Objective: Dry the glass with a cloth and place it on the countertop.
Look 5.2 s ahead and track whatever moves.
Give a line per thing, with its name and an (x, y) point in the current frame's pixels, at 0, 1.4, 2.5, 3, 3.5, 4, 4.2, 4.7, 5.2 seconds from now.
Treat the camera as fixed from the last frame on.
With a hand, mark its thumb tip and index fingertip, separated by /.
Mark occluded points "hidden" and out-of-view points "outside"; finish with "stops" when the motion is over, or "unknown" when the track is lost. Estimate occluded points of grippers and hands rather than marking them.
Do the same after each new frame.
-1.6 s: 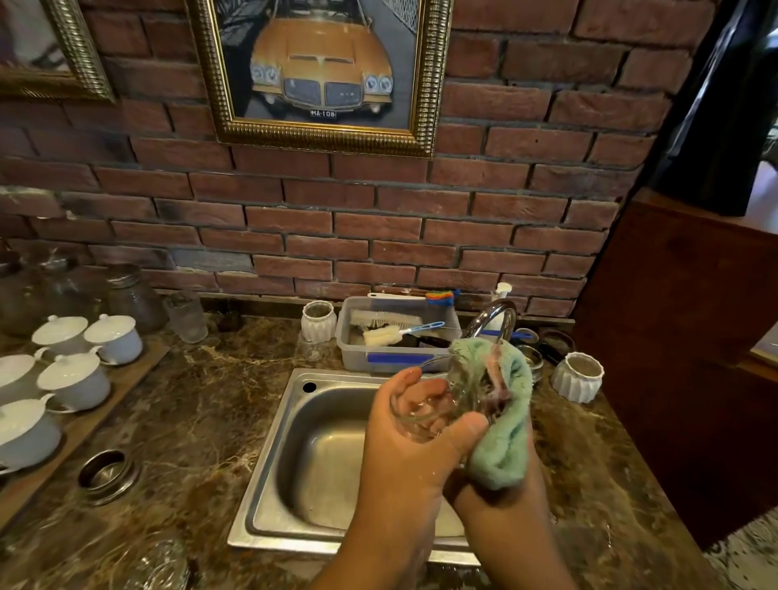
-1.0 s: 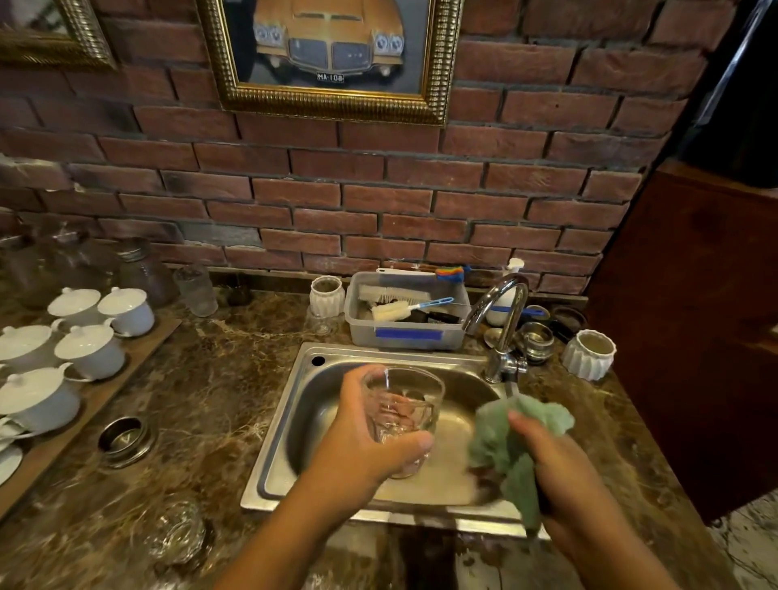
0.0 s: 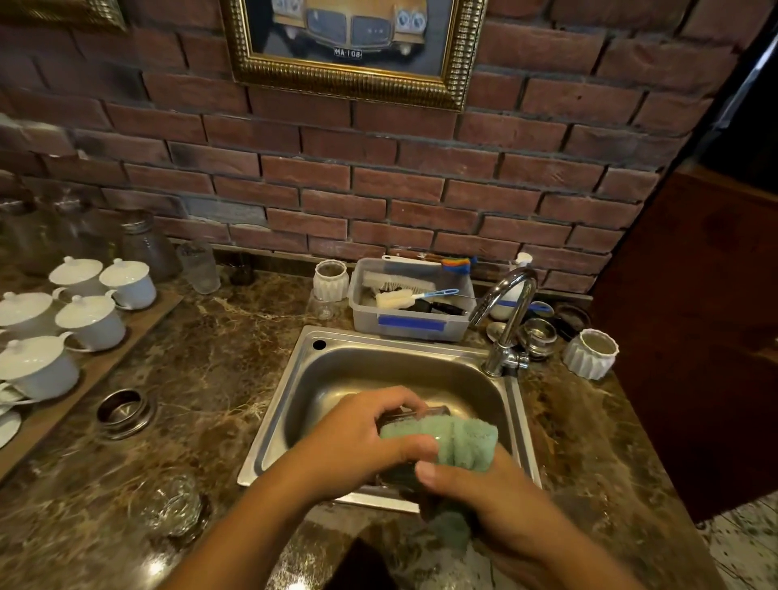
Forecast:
clear drinking glass: (411, 440) (458, 432) (445, 420) (432, 437) (443, 442) (424, 451) (431, 443) (446, 451) (410, 477)
green cloth: (450, 448) (480, 472) (500, 450) (466, 477) (487, 454) (447, 492) (456, 476) (496, 448) (450, 431)
left hand: (436, 435)/(434, 418) (431, 391)/(454, 412) (423, 377)/(444, 388) (417, 399)/(443, 424) (439, 401)/(451, 399) (429, 413)/(446, 439) (407, 393)/(433, 422) (459, 420)/(466, 416) (402, 404)/(473, 453)
right hand: (417, 484)/(404, 436) (432, 465)/(424, 449) (443, 454)/(446, 408) (415, 470)/(416, 468) (455, 418)/(441, 399) (402, 474)/(419, 471) (399, 475)/(398, 462) (446, 442)/(442, 435) (434, 407)/(422, 417)

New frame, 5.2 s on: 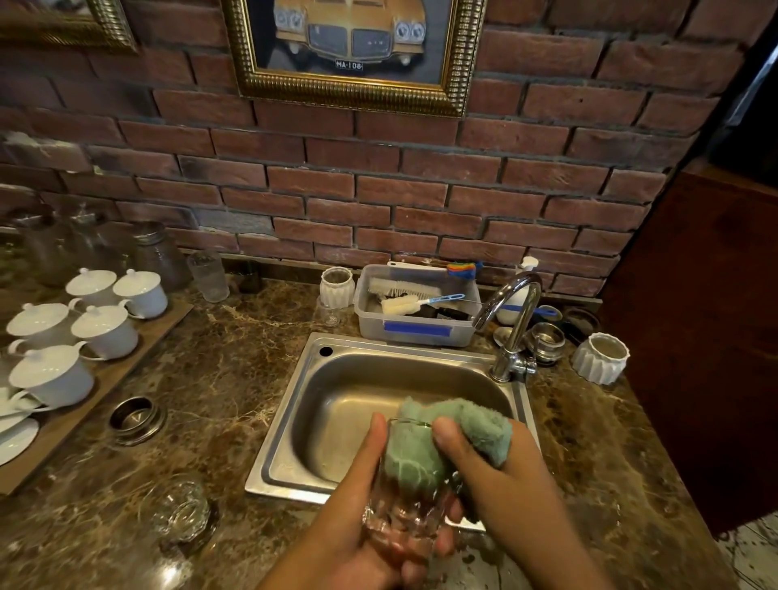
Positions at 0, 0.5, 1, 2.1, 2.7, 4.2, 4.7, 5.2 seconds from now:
clear drinking glass: (410, 484) (388, 442) (363, 504) (263, 519) (263, 518) (263, 518) (248, 525) (190, 536)
green cloth: (447, 438) (421, 513) (408, 549) (392, 567) (396, 584) outside stops
clear drinking glass: (177, 511) (177, 511) (177, 511) (177, 511) (177, 511) (177, 511) (198, 516) (100, 558)
left hand: (400, 411)/(473, 460) (444, 487)/(383, 405) (382, 557)/(355, 468) (280, 556)/(236, 487) (379, 575)/(375, 558) (228, 540)/(238, 498) (181, 536)/(214, 477) (97, 581)/(113, 517)
right hand: (431, 413)/(420, 424) (403, 473)/(387, 464) (405, 508)/(367, 508) (394, 566)/(378, 545) (410, 567)/(395, 558) (257, 548)/(282, 490) (235, 550)/(247, 476) (171, 569)/(180, 499)

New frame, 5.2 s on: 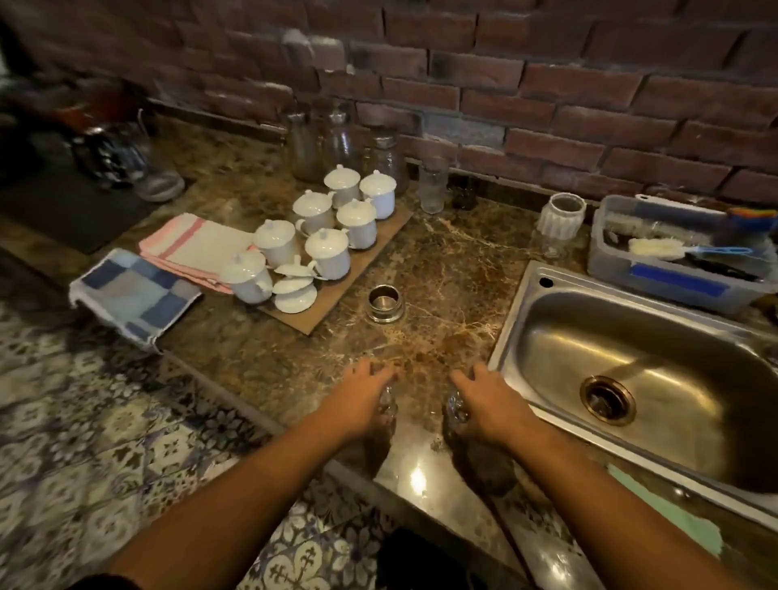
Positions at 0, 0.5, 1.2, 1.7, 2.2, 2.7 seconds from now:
clear drinking glass: (457, 409) (295, 403) (187, 392) (209, 345) (236, 324) (239, 327)
clear drinking glass: (383, 400) (191, 442) (83, 404) (150, 332) (205, 314) (227, 319)
left hand: (393, 416)/(396, 374) (202, 462)/(188, 415) (56, 419)/(66, 374) (132, 339)/(145, 303) (190, 317)/(214, 285) (208, 325)/(235, 297)
right hand: (448, 428)/(448, 377) (296, 425)/(276, 381) (183, 408)/(170, 353) (198, 356)/(200, 313) (220, 339)/(231, 298) (227, 328)/(245, 291)

